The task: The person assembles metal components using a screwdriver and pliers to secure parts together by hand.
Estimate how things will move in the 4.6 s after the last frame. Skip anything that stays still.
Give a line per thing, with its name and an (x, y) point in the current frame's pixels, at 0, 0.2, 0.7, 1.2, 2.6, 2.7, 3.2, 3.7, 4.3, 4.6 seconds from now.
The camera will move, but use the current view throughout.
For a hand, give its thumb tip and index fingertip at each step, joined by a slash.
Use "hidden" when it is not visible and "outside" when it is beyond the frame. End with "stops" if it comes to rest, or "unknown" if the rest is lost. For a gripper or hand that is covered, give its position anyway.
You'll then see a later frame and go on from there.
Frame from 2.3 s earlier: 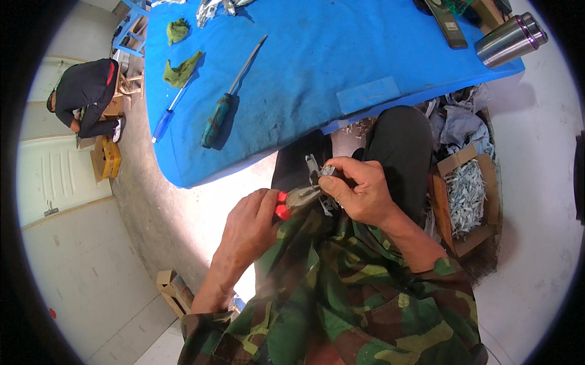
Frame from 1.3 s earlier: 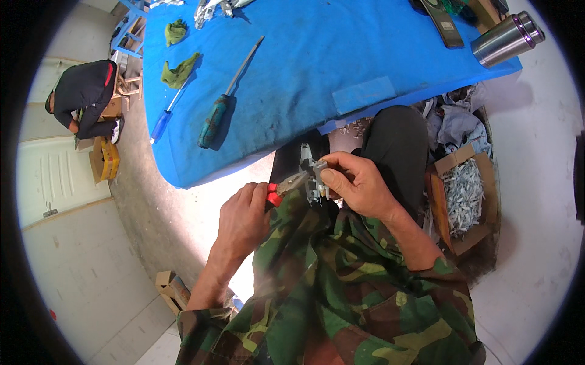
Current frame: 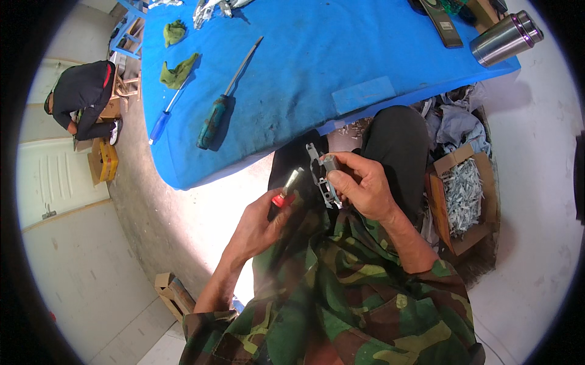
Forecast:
red-handled pliers: (285, 192) (288, 191) (291, 188) (289, 192) (298, 201) (298, 200) (296, 203) (289, 204) (293, 214) (291, 205)
long flat metal bracket: (322, 177) (314, 179) (325, 169) (324, 161) (316, 177) (316, 176) (316, 184) (311, 187) (312, 188) (311, 182)
small metal cylinder part: (332, 170) (326, 174) (335, 164) (337, 160) (327, 173) (327, 172) (329, 188) (328, 194) (327, 187) (323, 178)
left hand: (290, 210)/(287, 198) (290, 206)/(286, 187) (286, 201)/(285, 181) (281, 204)/(282, 184) (294, 217)/(291, 198) (294, 216)/(290, 199) (286, 219)/(285, 201) (272, 213)/(274, 198) (290, 227)/(289, 214) (283, 219)/(283, 202)
right hand: (331, 178)/(323, 164) (325, 182)/(320, 166) (336, 165)/(323, 157) (340, 158)/(328, 149) (325, 179)/(318, 174) (325, 176)/(319, 173) (321, 169)/(324, 183) (318, 171)/(318, 192) (327, 167)/(317, 188) (323, 173)/(315, 179)

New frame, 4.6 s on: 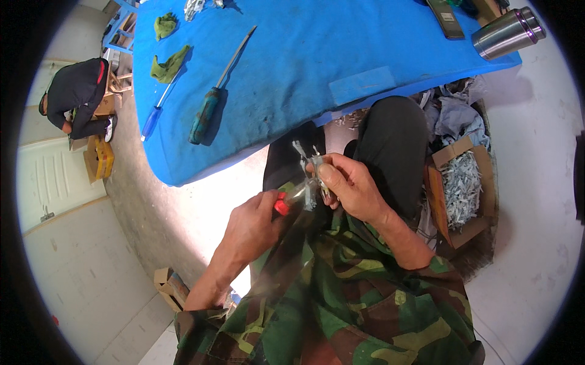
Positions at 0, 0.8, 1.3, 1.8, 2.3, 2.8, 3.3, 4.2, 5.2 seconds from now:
red-handled pliers: (287, 200) (297, 198) (298, 202) (301, 210) (297, 207) (285, 197) (293, 200) (263, 186) (285, 189)
long flat metal bracket: (307, 176) (323, 179) (324, 180) (321, 182) (316, 180) (304, 173) (310, 175) (465, 140) hidden
small metal cylinder part: (320, 172) (326, 174) (330, 176) (333, 177) (329, 176) (329, 170) (337, 177) (478, 161) (436, 130)
left hand: (279, 214)/(279, 196) (277, 214)/(278, 196) (284, 220)/(286, 198) (304, 224)/(300, 216) (302, 222)/(295, 214) (280, 209)/(277, 196) (297, 217)/(294, 203) (274, 197)/(274, 189) (294, 205)/(298, 186)
right hand: (320, 167)/(311, 173) (331, 155)/(326, 171) (336, 155)/(325, 177) (341, 152)/(324, 178) (338, 158)/(320, 175) (326, 171)/(326, 169) (321, 173)/(310, 173) (480, 143)/(477, 140) (444, 130)/(441, 106)

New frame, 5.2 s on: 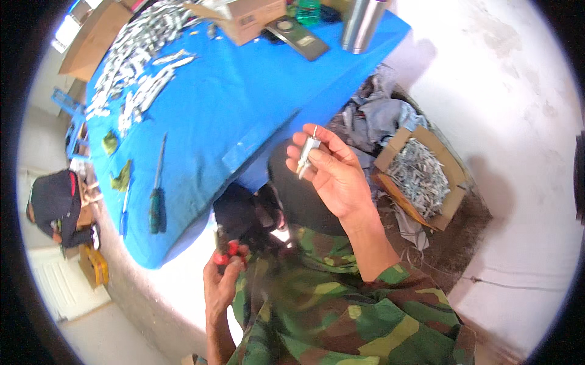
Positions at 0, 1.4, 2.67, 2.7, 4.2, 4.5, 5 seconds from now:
red-handled pliers: (225, 249) (240, 253) (221, 243) (221, 243) (223, 244) (225, 244) (222, 249)
small metal cylinder part: (309, 152) (237, 208) (224, 208) (225, 208) (227, 207) (228, 209) (231, 205)
left hand: (235, 259)/(236, 244) (252, 265)/(248, 264) (227, 255)/(212, 242) (226, 254)/(211, 241) (228, 258)/(215, 244) (230, 257)/(217, 243) (229, 258)/(218, 247)
right hand: (314, 149)/(307, 130) (240, 210)/(232, 188) (218, 190)/(221, 194) (218, 190)/(222, 193) (227, 207)/(222, 200) (228, 212)/(222, 204) (235, 200)/(228, 195)

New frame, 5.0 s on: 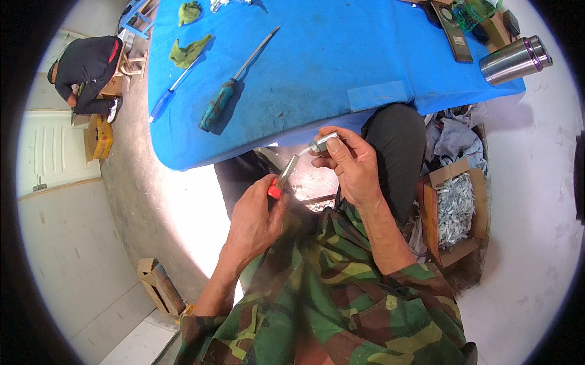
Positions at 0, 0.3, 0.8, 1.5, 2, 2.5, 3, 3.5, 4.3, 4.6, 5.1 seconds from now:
red-handled pliers: (280, 184) (291, 186) (286, 195) (279, 187) (276, 186) (277, 184) (278, 180) (283, 180) (279, 174) (282, 180) (268, 179)
small metal cylinder part: (323, 143) (325, 145) (317, 148) (308, 166) (306, 166) (306, 166) (302, 164) (302, 163) (306, 164) (308, 173) (310, 165)
left hand: (283, 198)/(275, 180) (297, 201)/(292, 189) (299, 212)/(304, 210) (283, 198)/(279, 185) (277, 194)/(271, 180) (279, 193)/(271, 178) (277, 196)/(267, 177) (279, 200)/(270, 181) (257, 186)/(260, 171) (261, 189)/(262, 181) (262, 201)/(256, 182)
right hand: (332, 140)/(322, 131) (338, 144)/(329, 138) (330, 153)/(324, 146) (305, 171)/(308, 156) (302, 174)/(306, 158) (302, 174)/(306, 159) (303, 169)/(301, 159) (305, 167)/(304, 158) (303, 165)/(298, 160) (306, 177)/(296, 173) (311, 166)/(300, 162)

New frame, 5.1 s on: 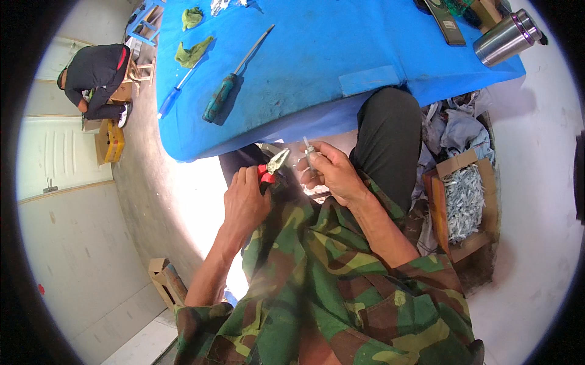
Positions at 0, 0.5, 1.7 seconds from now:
red-handled pliers: (271, 169) (274, 181) (278, 173)

